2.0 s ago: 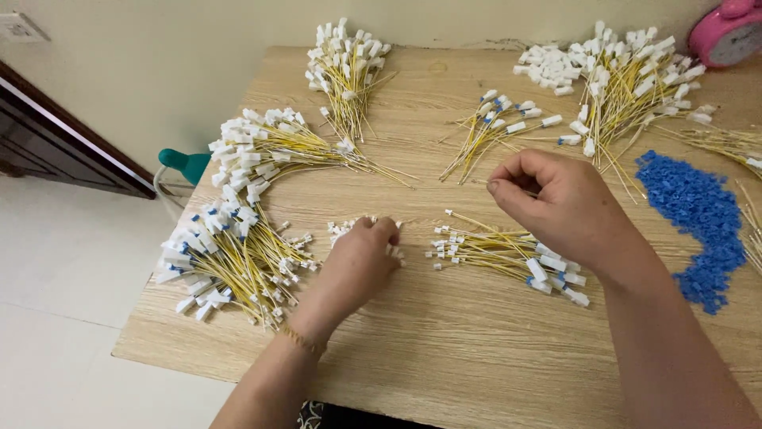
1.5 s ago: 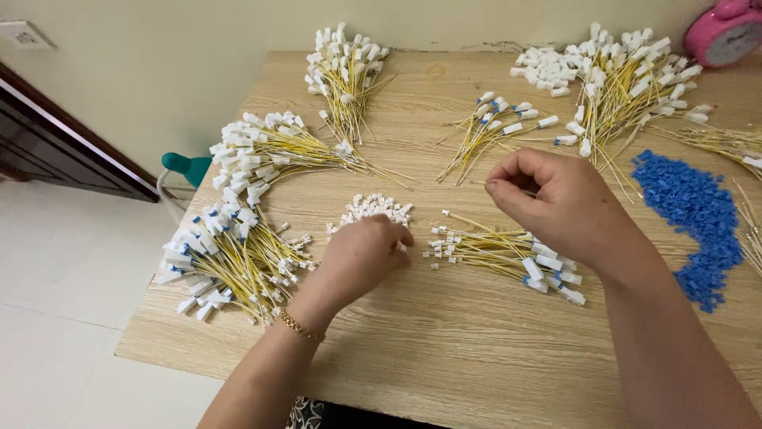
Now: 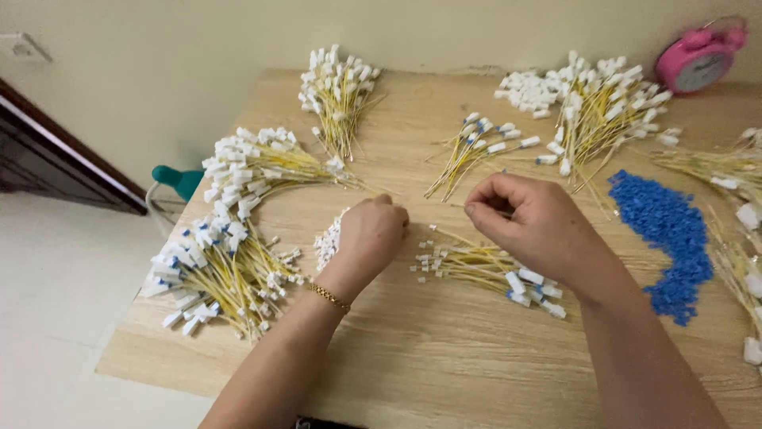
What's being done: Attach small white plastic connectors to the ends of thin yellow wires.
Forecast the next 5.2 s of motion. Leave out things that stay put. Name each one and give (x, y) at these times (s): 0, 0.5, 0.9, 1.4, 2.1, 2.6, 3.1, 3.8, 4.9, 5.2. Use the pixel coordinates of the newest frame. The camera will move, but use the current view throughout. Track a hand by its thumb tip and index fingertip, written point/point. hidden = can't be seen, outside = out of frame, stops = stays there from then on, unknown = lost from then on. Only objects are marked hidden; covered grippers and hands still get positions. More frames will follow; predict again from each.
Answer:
yellow wire with white and blue plug: (461, 206) (465, 206) (465, 211) (465, 211) (465, 216) (463, 227) (480, 248) (480, 248) hidden hidden
yellow wire with white and blue plug: hidden hidden (476, 160) (476, 160) (476, 160) (476, 160) (476, 160) (499, 156) (455, 200) (457, 198)
small white connector: hidden (443, 203) (454, 209) (454, 212) (460, 217) hidden hidden hidden hidden hidden
left hand: (401, 228)/(398, 227) (432, 200)/(437, 194) (442, 213)/(450, 203) (442, 213)/(452, 202) (446, 218)/(456, 209) (449, 226)/(457, 222) (459, 242)/(453, 238) (452, 212)/(442, 183) (445, 206)/(453, 208) (436, 200)/(447, 199)
right hand: (471, 210)/(473, 214) (474, 209)/(477, 214) (473, 216)/(477, 219) (474, 215)/(477, 219) (467, 218)/(469, 221) (468, 229)/(476, 233) (545, 160)/(548, 156) (528, 158)/(535, 144) (461, 207)/(461, 203) (473, 202)/(476, 204)

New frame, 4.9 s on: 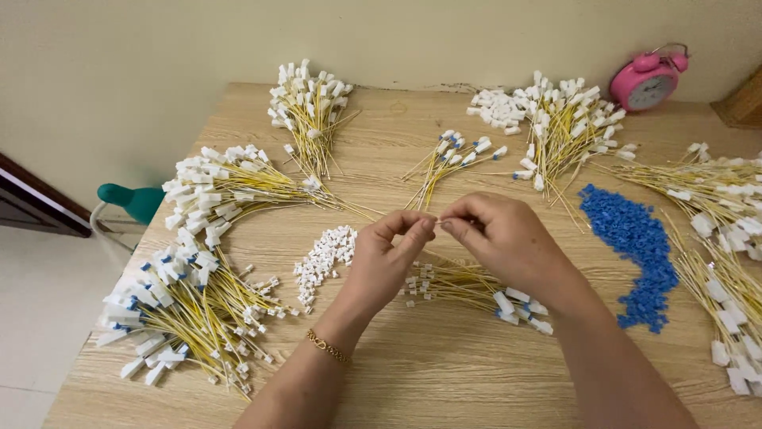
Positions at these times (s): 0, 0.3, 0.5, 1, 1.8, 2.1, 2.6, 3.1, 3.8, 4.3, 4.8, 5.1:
left hand: (426, 225)/(434, 226) (417, 219)/(428, 216) (416, 218)/(426, 220) (417, 220)/(428, 221) (422, 222)/(428, 229) (357, 225)/(349, 218) (385, 239)/(378, 238) (411, 220)/(425, 213) (420, 229)/(427, 222) (420, 231)/(425, 220) (421, 233)/(427, 223) (423, 233)/(428, 225)
right hand: (443, 227)/(443, 222) (454, 221)/(456, 222) (453, 223)/(455, 225) (447, 220)/(446, 224) (447, 229)/(448, 232) (456, 226)/(462, 230) (452, 228)/(456, 233) stops

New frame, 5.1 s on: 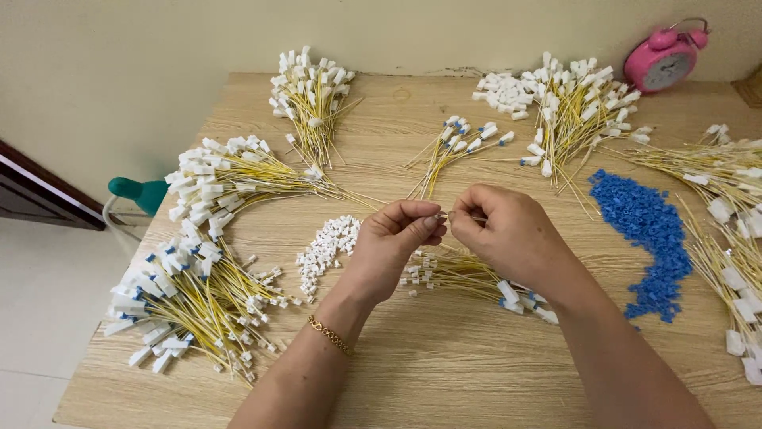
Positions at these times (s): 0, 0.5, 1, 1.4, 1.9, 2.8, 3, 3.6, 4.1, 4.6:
yellow wire with white and blue plug: (450, 216) (446, 217) (442, 215) (445, 223) (478, 250) hidden hidden hidden hidden hidden
yellow wire with white and blue plug: (497, 161) (497, 161) (497, 161) (497, 161) (497, 161) (457, 214) (451, 218) (461, 214) (444, 211) (444, 211)
left hand: (430, 219)/(436, 211) (427, 220)/(432, 212) (425, 217)/(431, 210) (432, 225)/(436, 222) (436, 233)/(439, 224) (451, 225)/(444, 196) (447, 228)/(446, 214) (437, 218)/(435, 219) (435, 219)/(439, 214) (430, 213)/(437, 214)
right hand: (455, 219)/(462, 221) (450, 218)/(454, 224) (447, 218)/(452, 225) (451, 220)/(455, 224) (525, 164)/(525, 161) (467, 217)/(461, 190) (461, 219)/(455, 189) (484, 211)/(487, 193) (451, 214)/(452, 219) (454, 215)/(456, 221)

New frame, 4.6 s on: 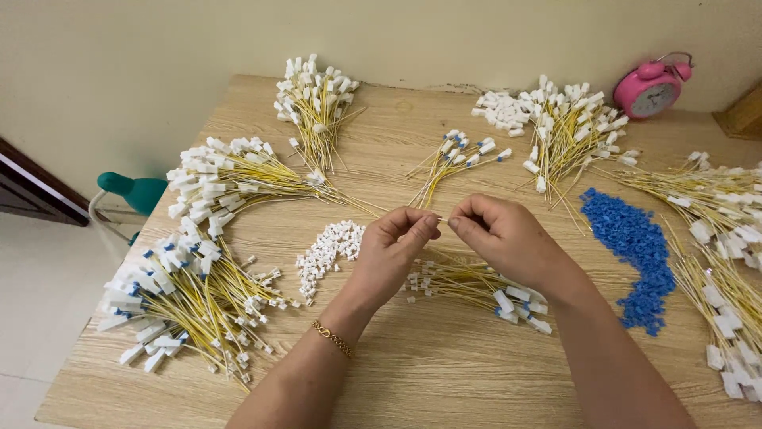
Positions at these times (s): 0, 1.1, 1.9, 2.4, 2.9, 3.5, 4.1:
left hand: (430, 221)/(437, 222) (428, 219)/(435, 220) (360, 206)/(359, 205) (379, 224)/(373, 223) (422, 218)/(431, 209) (422, 219)/(433, 211) (439, 229)/(444, 226)

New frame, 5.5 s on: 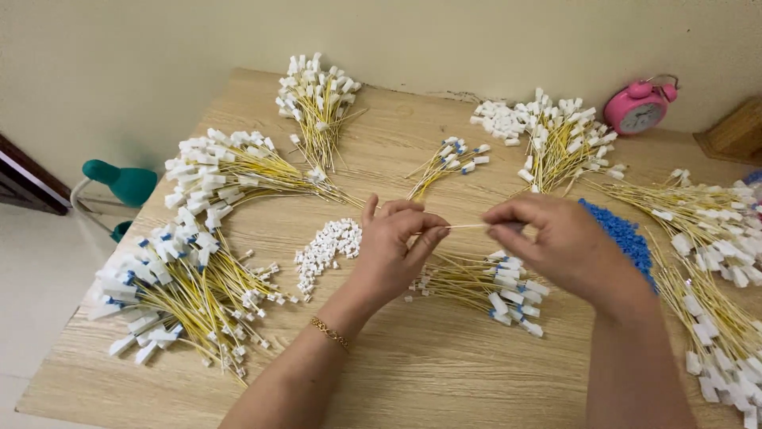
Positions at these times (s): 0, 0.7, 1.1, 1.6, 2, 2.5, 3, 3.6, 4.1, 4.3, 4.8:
yellow wire with white and blue plug: (469, 225) (444, 223) (445, 220) (441, 221) (442, 218) (439, 219) (441, 220) (440, 226) stops
left hand: (447, 235)/(446, 230) (436, 229)/(436, 224) (435, 227)/(438, 223) (431, 222)/(435, 223) (431, 225)/(438, 221) (429, 219)/(432, 225) (425, 221)/(431, 220) (425, 220)/(431, 225) (373, 220)/(364, 214) (388, 246)/(381, 234) (404, 219)/(398, 216)
right hand: (490, 235)/(490, 225) (452, 229)/(452, 229) (454, 222)/(452, 227) (449, 226)/(447, 224) (450, 221)/(448, 228) (448, 223)/(447, 225) (451, 224)/(451, 228) (448, 229)/(449, 231) (454, 225)/(457, 230) (453, 225)/(457, 230) (451, 231)/(453, 234)

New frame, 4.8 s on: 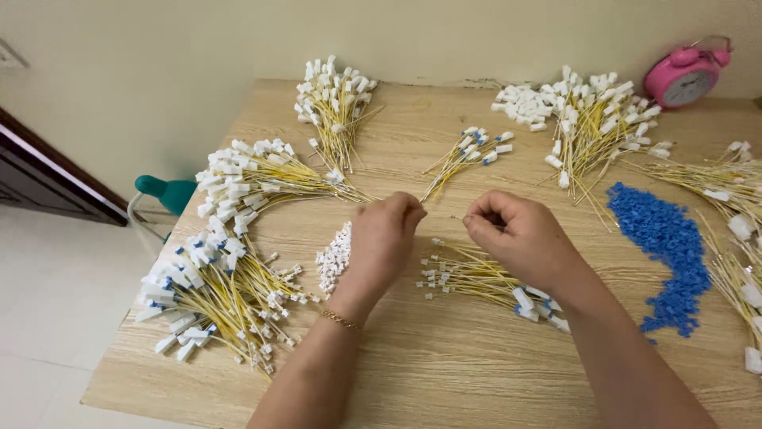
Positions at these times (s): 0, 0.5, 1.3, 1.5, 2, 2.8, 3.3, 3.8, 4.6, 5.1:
yellow wire with white and blue plug: hidden hidden hidden hidden hidden hidden (456, 160) (497, 162) (507, 232) (579, 227)
left hand: (421, 214)/(415, 211) (430, 216)/(435, 208) (435, 221)/(444, 212) (435, 220)/(444, 212) (436, 220)/(445, 214) (444, 225)/(451, 219) (443, 240)/(446, 240) (446, 244)/(443, 222) (510, 245)/(508, 212) (514, 242)/(505, 239)
right hand: (468, 223)/(471, 226) (462, 225)/(468, 231) (468, 226)/(473, 228) (468, 226)/(474, 227) (469, 227)/(475, 227) (456, 227)/(462, 234) (483, 157)/(480, 147) (516, 175)/(521, 166) (523, 242)/(521, 207) (658, 230)/(662, 212)

